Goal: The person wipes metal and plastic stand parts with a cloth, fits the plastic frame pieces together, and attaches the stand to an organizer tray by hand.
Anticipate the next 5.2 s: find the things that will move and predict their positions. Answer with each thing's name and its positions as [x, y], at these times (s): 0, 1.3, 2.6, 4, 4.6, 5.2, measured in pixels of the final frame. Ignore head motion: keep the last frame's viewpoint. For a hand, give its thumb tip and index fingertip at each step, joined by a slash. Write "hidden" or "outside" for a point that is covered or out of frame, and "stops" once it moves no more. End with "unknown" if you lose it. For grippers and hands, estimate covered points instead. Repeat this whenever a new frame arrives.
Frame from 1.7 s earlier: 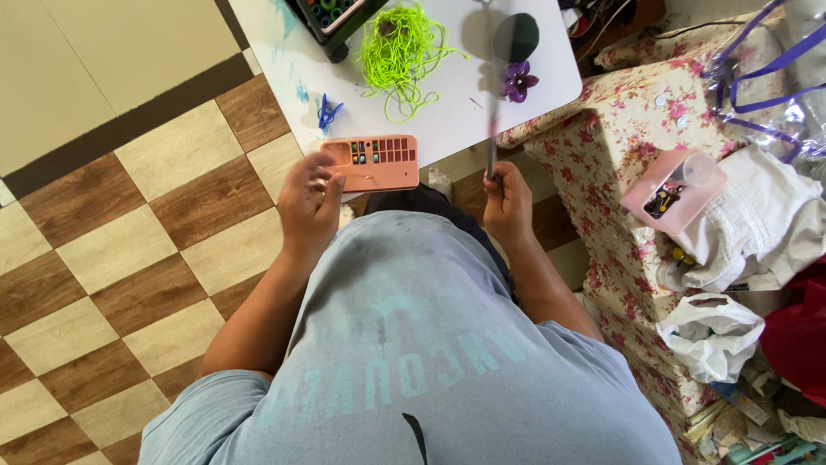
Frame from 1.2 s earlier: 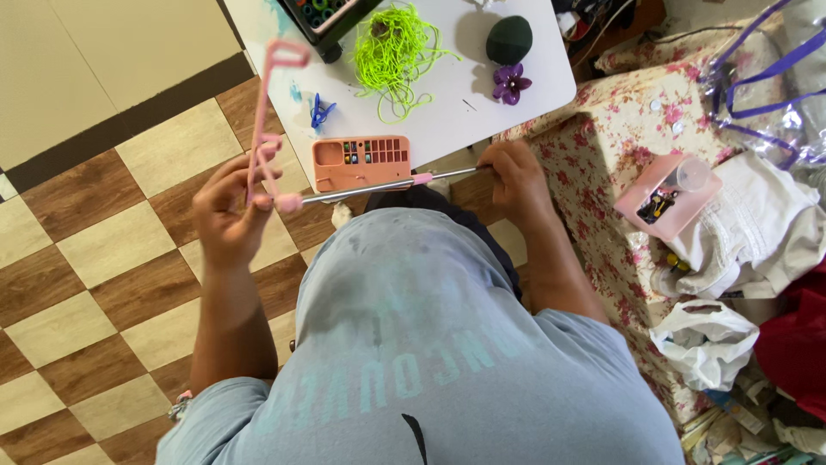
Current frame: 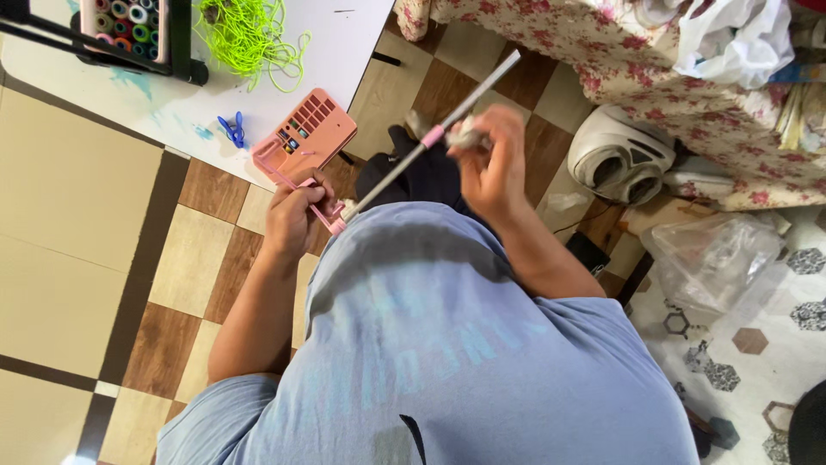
metal stand rod with pink collar and arm: [434, 136] [567, 133] [452, 233] [381, 246] [435, 178] [351, 263]
pink plastic frame with looped ends: [297, 190] [420, 204] [372, 327] [253, 330] [337, 200] [361, 251]
small crumpled white cloth: [465, 134] [561, 132] hidden hidden [461, 174] [472, 161]
left hand: [317, 191]/[326, 191] [502, 216]/[471, 242] [446, 251]/[441, 266] [363, 255]/[356, 237] [403, 278]/[362, 279] [374, 278]/[371, 268]
right hand: [456, 141]/[474, 119] [539, 144]/[549, 147] [462, 200]/[469, 191] [387, 251]/[380, 226] [456, 165]/[456, 166] [463, 156]/[451, 144]

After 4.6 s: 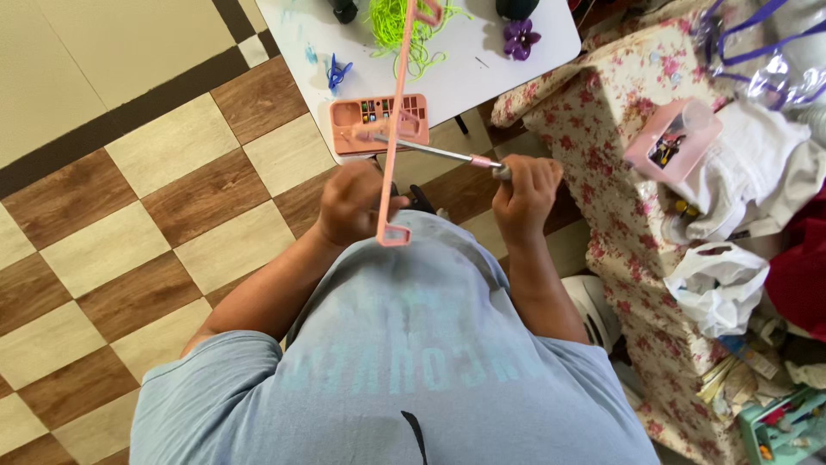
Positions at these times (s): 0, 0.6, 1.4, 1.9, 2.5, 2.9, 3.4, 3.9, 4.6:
metal stand rod with pink collar and arm: [480, 161] [401, 150] [377, 122] [375, 132] [382, 167] [364, 134] [365, 134] [331, 118] [378, 124]
pink plastic frame with looped ends: [396, 123] [417, 147] [397, 155] [392, 147] [368, 152] [400, 145] [444, 192] [425, 160] [410, 170]
small crumpled white cloth: [501, 172] [523, 159] [439, 184] [440, 184] [470, 178] [435, 192] [432, 137] [426, 168] [471, 157]
left hand: [416, 204]/[391, 177] [410, 174]/[411, 168] [424, 184]/[431, 179] [413, 173]/[417, 169] [354, 153]/[371, 151] [413, 187]/[416, 176] [439, 208]/[436, 199] [426, 192]/[421, 182] [416, 194]/[405, 186]
right hand: [501, 163]/[502, 162] [519, 152]/[519, 135] [437, 188]/[444, 177] [439, 186]/[446, 174] [470, 181]/[475, 170] [436, 196]/[443, 181] [432, 133]/[445, 122] [425, 167]/[439, 157] [470, 161]/[474, 152]

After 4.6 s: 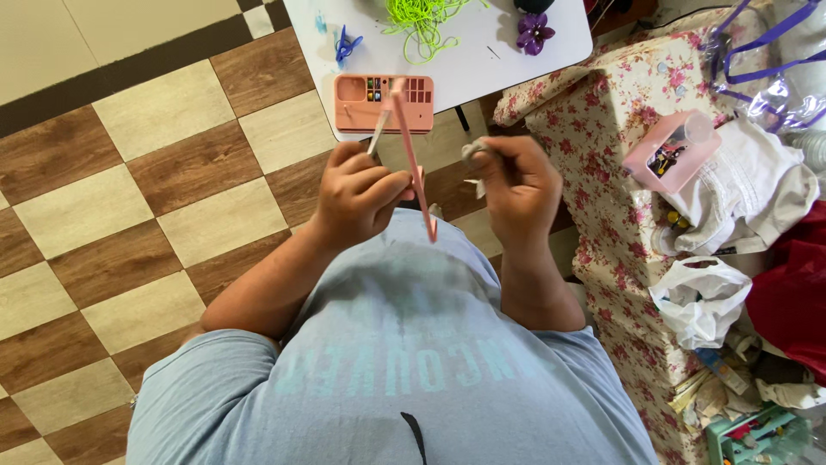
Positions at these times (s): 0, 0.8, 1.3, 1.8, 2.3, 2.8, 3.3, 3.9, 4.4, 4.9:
metal stand rod with pink collar and arm: [385, 114] [453, 172] [465, 177] [419, 167] [421, 150] [441, 137] [450, 165] [432, 90] [424, 189] [466, 242]
pink plastic frame with looped ends: [413, 161] [425, 215] [400, 165] [410, 164] [413, 166] [420, 167] [417, 177] [410, 224] [424, 207] [425, 188]
small crumpled white cloth: [475, 152] [442, 164] [523, 141] [435, 152] [443, 155] [447, 154] [452, 163] [439, 219] [446, 205] [442, 188]
left hand: [417, 186]/[407, 178] [420, 233]/[420, 223] [402, 179]/[404, 182] [403, 177]/[412, 162] [404, 176]/[407, 162] [409, 177]/[410, 169] [406, 186]/[415, 172] [391, 195]/[391, 202] [416, 209]/[421, 201] [415, 199]/[426, 188]
right hand: [474, 156]/[478, 148] [440, 167]/[445, 154] [512, 141]/[524, 134] [430, 165]/[434, 154] [448, 166]/[437, 154] [449, 157]/[455, 153] [442, 176]/[450, 171] [443, 210]/[441, 206] [454, 199]/[441, 199] [446, 175]/[437, 174]

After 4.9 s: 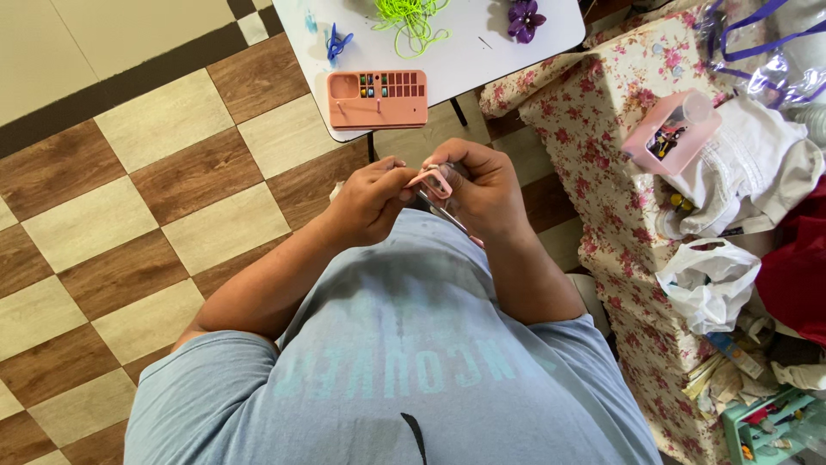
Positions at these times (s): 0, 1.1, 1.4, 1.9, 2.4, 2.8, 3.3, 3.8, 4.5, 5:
metal stand rod with pink collar and arm: [465, 232] [451, 205] [450, 185] [448, 183] [439, 200] [453, 215] [447, 185] [421, 181] [431, 195] [425, 202]
pink plastic frame with looped ends: [422, 180] [363, 161] [354, 156] [344, 168] [391, 149] [401, 160] [421, 214] [404, 210] [426, 219] [418, 229]
small crumpled white cloth: [439, 178] [433, 191] [438, 177] [448, 178] [436, 206] [466, 166] [463, 185] [563, 149] [451, 183] [474, 152]
left hand: [412, 191]/[422, 179] [371, 135]/[387, 141] [361, 147]/[379, 140] [303, 156]/[338, 159] [407, 158]/[414, 165] [432, 175]/[432, 178] [437, 186]/[436, 170] [422, 181]/[419, 174] [425, 197]/[434, 186] [420, 201]/[428, 190]
right hand: [443, 165]/[433, 165] [438, 182]/[436, 178] [439, 171]/[439, 168] [455, 174]/[449, 162] [443, 177]/[433, 172] [460, 162]/[463, 153] [462, 179]/[462, 168] [565, 148]/[575, 143] [450, 184]/[449, 180] [453, 190]/[447, 183]

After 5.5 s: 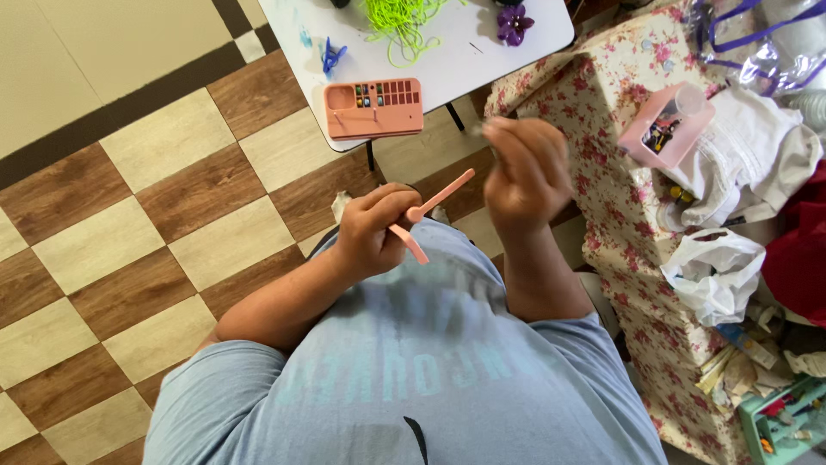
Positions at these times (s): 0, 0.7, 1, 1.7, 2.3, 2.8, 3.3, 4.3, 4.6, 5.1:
metal stand rod with pink collar and arm: [416, 212] [361, 207] [368, 211] [378, 199] [422, 153] [428, 148] [409, 111] [389, 36] [387, 54] [386, 61]
pink plastic frame with looped ends: [404, 238] [322, 206] [291, 174] [330, 168] [346, 106] [357, 115] [330, 87] [286, 95] [272, 99] [266, 99]
small crumpled white cloth: [480, 129] [470, 118] [398, 184] [390, 146] [377, 45] [329, 32] [376, 18] [316, 120] [315, 117] [343, 139]
left hand: [410, 207]/[415, 199] [342, 177]/[347, 181] [285, 142]/[305, 138] [319, 137]/[360, 131] [291, 66]/[370, 56] [308, 74]/[378, 111] [262, 63]/[346, 39] [241, 63]/[281, 86] [205, 66]/[254, 82] [192, 71]/[248, 88]
right hand: [489, 135]/[487, 132] [474, 116]/[473, 111] [411, 184]/[393, 181] [384, 149]/[382, 122] [372, 53]/[376, 31] [344, 40]/[331, 15] [362, 14]/outside [324, 123]/[308, 108] [338, 134]/[317, 135] [353, 134]/[329, 133]

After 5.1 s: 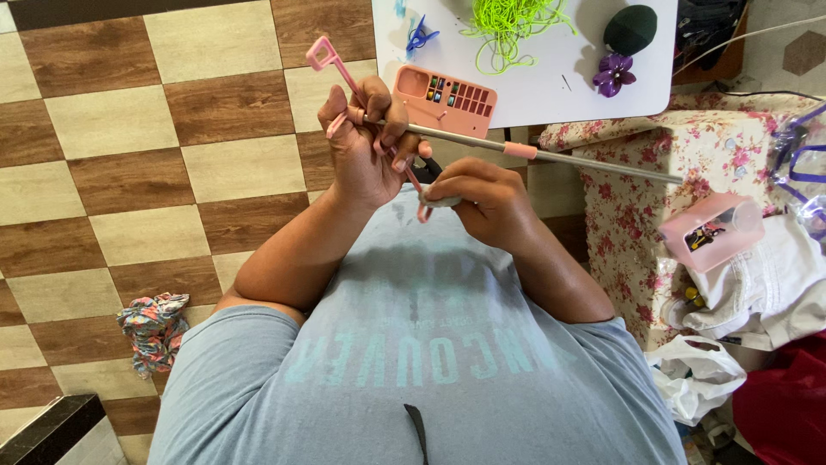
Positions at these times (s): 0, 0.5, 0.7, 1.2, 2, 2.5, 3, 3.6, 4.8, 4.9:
metal stand rod with pink collar and arm: [520, 150] [508, 155] [508, 145] [512, 145] [508, 140] [474, 152] [525, 173] [504, 200] [541, 200] [535, 214]
pink plastic frame with looped ends: [383, 133] [371, 129] [370, 132] [370, 131] [413, 132] [417, 151] [423, 139] [397, 165] [422, 163] [427, 169]
small crumpled white cloth: [441, 199] [431, 195] [424, 205] [440, 195] [505, 199] [486, 154] [522, 187] hidden hidden hidden
left hand: [324, 81]/[369, 115] [317, 75]/[357, 108] [312, 84]/[358, 114] [311, 86]/[359, 120] [384, 95]/[409, 124] [402, 111]/[434, 123] [418, 136]/[438, 108] [352, 111]/[408, 123] [427, 174]/[420, 160] [431, 180]/[425, 173]
right hand: [451, 195]/[432, 191] [441, 194]/[431, 195] [432, 209]/[424, 212] [452, 195]/[445, 199] [505, 191]/[505, 187] [485, 154]/[477, 138] [522, 173]/[514, 169] [507, 203]/[493, 212] [556, 199]/[528, 226] [552, 201]/[523, 226]

